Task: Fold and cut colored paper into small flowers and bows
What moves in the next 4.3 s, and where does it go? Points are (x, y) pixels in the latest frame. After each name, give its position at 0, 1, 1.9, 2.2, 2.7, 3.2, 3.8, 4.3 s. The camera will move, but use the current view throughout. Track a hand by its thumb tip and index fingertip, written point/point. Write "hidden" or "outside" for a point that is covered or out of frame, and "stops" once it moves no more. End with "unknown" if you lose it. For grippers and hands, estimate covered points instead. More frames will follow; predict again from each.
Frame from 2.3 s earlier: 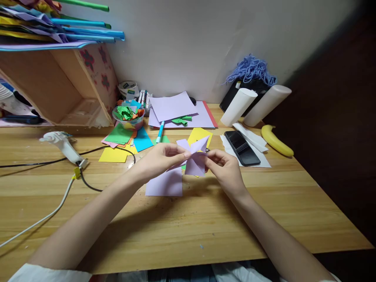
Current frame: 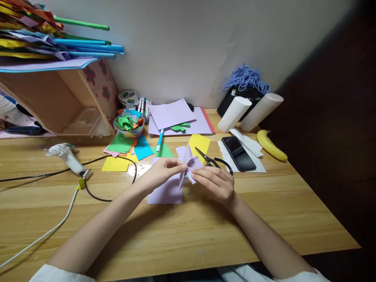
folded lilac paper bow: (189, 167) (180, 166) (189, 162) (186, 166) (187, 166) (192, 168) (185, 172) (191, 165)
left hand: (188, 166)/(188, 174) (183, 167)/(175, 175) (188, 169)/(187, 158) (183, 164)/(186, 168) (185, 163)/(185, 169) (182, 160)/(186, 151) (186, 162)/(180, 175) (186, 162)/(187, 168)
right hand: (199, 178)/(190, 178) (194, 177)/(187, 173) (197, 161)/(199, 163) (193, 163)/(196, 164) (192, 166)/(192, 162) (204, 172)/(198, 168) (197, 177)/(189, 175) (193, 167)/(196, 164)

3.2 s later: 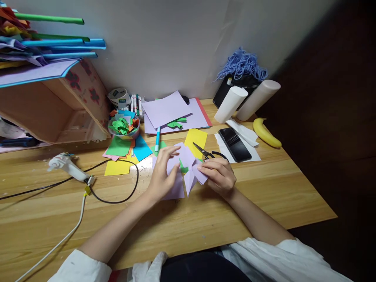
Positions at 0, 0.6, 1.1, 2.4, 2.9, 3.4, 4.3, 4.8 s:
folded lilac paper bow: (191, 168) (185, 172) (190, 165) (186, 171) (191, 179) (188, 173) (183, 165) (182, 163)
left hand: (181, 162)/(184, 152) (184, 164)/(180, 176) (184, 165)/(186, 168) (187, 170)/(182, 177) (181, 170)/(181, 165) (190, 168)/(182, 180) (186, 166)/(183, 168) (183, 162)/(178, 173)
right hand: (202, 170)/(197, 169) (196, 175)/(188, 176) (192, 166)/(194, 162) (188, 171)/(190, 171) (200, 176)/(195, 177) (197, 176)/(190, 176) (193, 168)/(193, 168) (192, 169)/(193, 166)

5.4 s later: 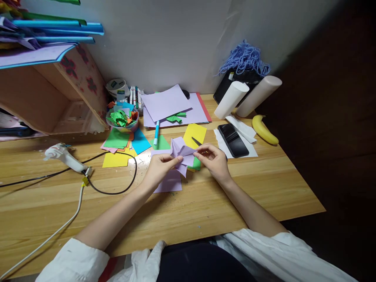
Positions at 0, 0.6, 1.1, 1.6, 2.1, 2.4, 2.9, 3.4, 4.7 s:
folded lilac paper bow: (182, 155) (183, 156) (181, 153) (180, 154) (180, 153) (180, 153) (181, 153) (181, 154) (176, 162)
right hand: (195, 154)/(196, 151) (196, 152)/(198, 153) (193, 157)/(195, 155) (189, 159)/(192, 157) (190, 158)/(194, 158) (190, 159)/(195, 155) (190, 159)/(193, 157) (189, 160)/(192, 160) (203, 149)/(204, 149)

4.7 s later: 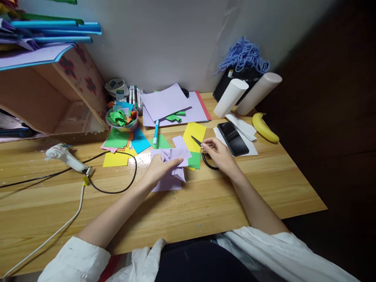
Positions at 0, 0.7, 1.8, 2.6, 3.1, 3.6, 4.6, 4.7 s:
folded lilac paper bow: (175, 161) (176, 125) (182, 135) (183, 137) (185, 139) (182, 138) (202, 165) (202, 170)
black scissors: (206, 150) (215, 142) (205, 152) (202, 155) (202, 156) (207, 150) (224, 144) (227, 143)
left hand: (183, 159)/(181, 161) (186, 124)/(182, 124) (189, 131)/(185, 133) (191, 134)/(185, 135) (192, 135)/(187, 138) (189, 132)/(183, 132) (202, 158)/(209, 161) (203, 161)/(210, 164)
right hand: (203, 148)/(204, 148) (226, 146)/(201, 158) (204, 157)/(194, 165) (196, 160)/(193, 165) (190, 160)/(193, 164) (205, 149)/(196, 159) (209, 152)/(208, 156) (214, 151)/(212, 156)

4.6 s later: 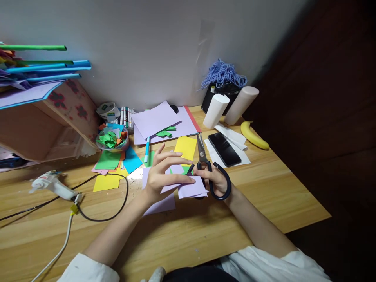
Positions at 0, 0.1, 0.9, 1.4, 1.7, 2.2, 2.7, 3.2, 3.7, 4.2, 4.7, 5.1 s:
folded lilac paper bow: (188, 185) (188, 190) (186, 179) (168, 158) (173, 165) (178, 169) (181, 171) (182, 171) (182, 166) (182, 163) stops
left hand: (187, 178)/(193, 181) (187, 182)/(194, 185) (187, 175)/(191, 173) (174, 157)/(174, 155) (181, 165)/(181, 165) (185, 167)/(185, 170) (187, 169)/(187, 170) (186, 172)/(181, 178) (184, 170)/(181, 175) (182, 164)/(177, 172) (180, 164)/(178, 168) (181, 164)/(180, 165)
right hand: (195, 171)/(195, 173) (199, 169)/(199, 173) (196, 166)/(199, 170) (203, 159)/(206, 155) (193, 174)/(187, 168) (187, 169)/(188, 170) (187, 168)/(189, 169) (186, 169)/(190, 168) (188, 168)/(193, 158) (186, 168)/(188, 165) (187, 173)/(184, 166) (185, 174)/(184, 169)

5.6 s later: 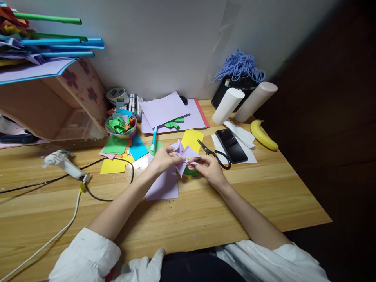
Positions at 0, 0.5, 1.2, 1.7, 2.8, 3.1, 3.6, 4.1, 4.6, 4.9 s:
folded lilac paper bow: (184, 156) (186, 158) (185, 158) (185, 156) (190, 159) stops
left hand: (188, 160)/(181, 155) (188, 164)/(182, 152) (188, 162)/(182, 150) (187, 160)/(179, 156) (193, 159)/(191, 165) (193, 158)/(192, 164) (192, 156)/(192, 161) stops
right hand: (192, 165)/(190, 162) (188, 166)/(188, 159) (187, 166)/(192, 157) (191, 164)/(190, 154) (195, 158)/(196, 157) (196, 159)/(197, 159) (196, 159)/(197, 157) (195, 161)/(195, 160) (194, 161)/(196, 159) (196, 158)/(199, 152)

